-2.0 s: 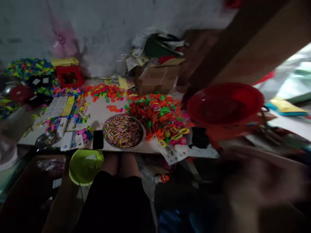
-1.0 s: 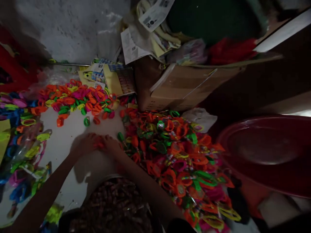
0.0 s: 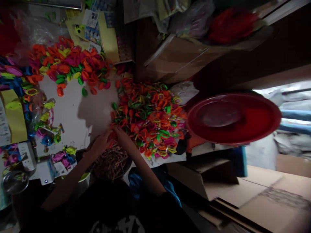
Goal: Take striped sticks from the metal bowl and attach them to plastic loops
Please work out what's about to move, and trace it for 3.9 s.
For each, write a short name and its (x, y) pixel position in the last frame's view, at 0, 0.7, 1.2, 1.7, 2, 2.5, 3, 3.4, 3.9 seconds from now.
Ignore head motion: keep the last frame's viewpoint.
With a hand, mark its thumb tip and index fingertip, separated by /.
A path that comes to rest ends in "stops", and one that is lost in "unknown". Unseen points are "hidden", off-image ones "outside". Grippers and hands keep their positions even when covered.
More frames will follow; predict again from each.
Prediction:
small bunch of orange plastic loops: (111, 137) (117, 146) stops
pile of colorful plastic loops: (70, 63) (70, 63) (77, 70) (80, 75) (79, 77) (81, 82) (87, 90) (86, 89) (89, 98)
left hand: (112, 138)/(114, 133) (68, 113)/(64, 110) (62, 81)/(61, 80) (51, 75)/(45, 71) (62, 77)/(57, 74) unknown
right hand: (115, 136)/(109, 130) (113, 103)/(113, 99) (103, 81)/(105, 78) (102, 69)/(105, 64) (96, 77)/(97, 74) (92, 70)/(92, 65) unknown

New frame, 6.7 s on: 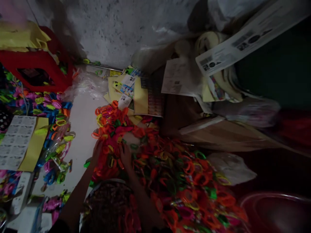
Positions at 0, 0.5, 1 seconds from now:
pile of colorful plastic loops: (111, 133) (113, 121) (113, 121)
handful of mixed plastic loops: (111, 155) (115, 157) (118, 191)
left hand: (101, 142)/(102, 137) (110, 146)/(113, 140) (109, 181)/(113, 168)

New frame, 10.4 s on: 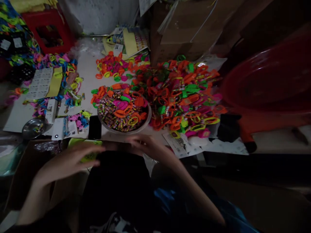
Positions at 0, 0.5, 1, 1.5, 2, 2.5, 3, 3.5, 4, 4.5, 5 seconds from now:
left hand: (93, 150)/(95, 142) (103, 160)/(104, 155) (108, 159)/(108, 153) (107, 157)/(108, 152) (107, 157)/(107, 153) (104, 157)/(104, 152) (102, 158)/(103, 154) stops
right hand: (130, 138)/(125, 137) (119, 125)/(120, 122) (121, 126)/(123, 119) (132, 121)/(131, 119) (130, 133)/(125, 129) (135, 134)/(133, 128) (135, 132)/(135, 128) (130, 127)/(126, 125) (126, 127)/(124, 123) (125, 131)/(121, 124) (122, 131)/(120, 125)

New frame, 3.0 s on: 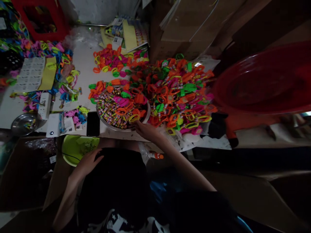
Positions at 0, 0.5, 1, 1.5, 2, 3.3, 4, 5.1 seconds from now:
bunch of striped sticks: hidden hidden hidden hidden (124, 122) (126, 119) (123, 120) (131, 173)
left hand: (102, 156)/(102, 151) (100, 157)/(100, 152) (101, 158)/(101, 153) (102, 158)/(103, 152) (102, 157)/(101, 152) (89, 124)/(85, 122) (115, 125)/(112, 122) (124, 112)/(122, 112)
right hand: (135, 129)/(134, 125) (130, 124)/(126, 122) (127, 123)/(124, 119) (125, 128)/(120, 121) (122, 128)/(120, 122) (121, 122)/(123, 117) (118, 120)/(119, 120) (128, 173)/(128, 173)

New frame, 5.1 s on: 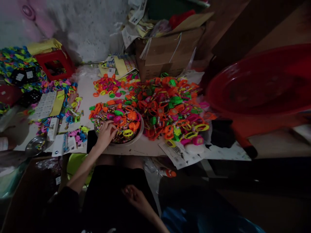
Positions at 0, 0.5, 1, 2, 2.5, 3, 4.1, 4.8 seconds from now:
bunch of striped sticks: (128, 192) (130, 160) (126, 163) (128, 161) (127, 163) (129, 172) (143, 176) (140, 178)
orange plastic loop: hidden (110, 149) (108, 159) (111, 157) (114, 167) (115, 170) (126, 171) (121, 172)
left hand: (116, 129)/(115, 129) (110, 149)/(112, 144) (113, 159)/(113, 152) (113, 163)/(117, 159) (118, 167)/(118, 165) (117, 172)/(120, 168) (128, 171)/(130, 167) (125, 172)/(125, 171)
right hand: (124, 191)/(126, 192) (129, 163)/(124, 155) (124, 166)/(119, 157) (122, 166)/(122, 163) (122, 168)/(124, 167) (126, 176)/(123, 172) (143, 181)/(132, 172) (141, 182)/(129, 174)

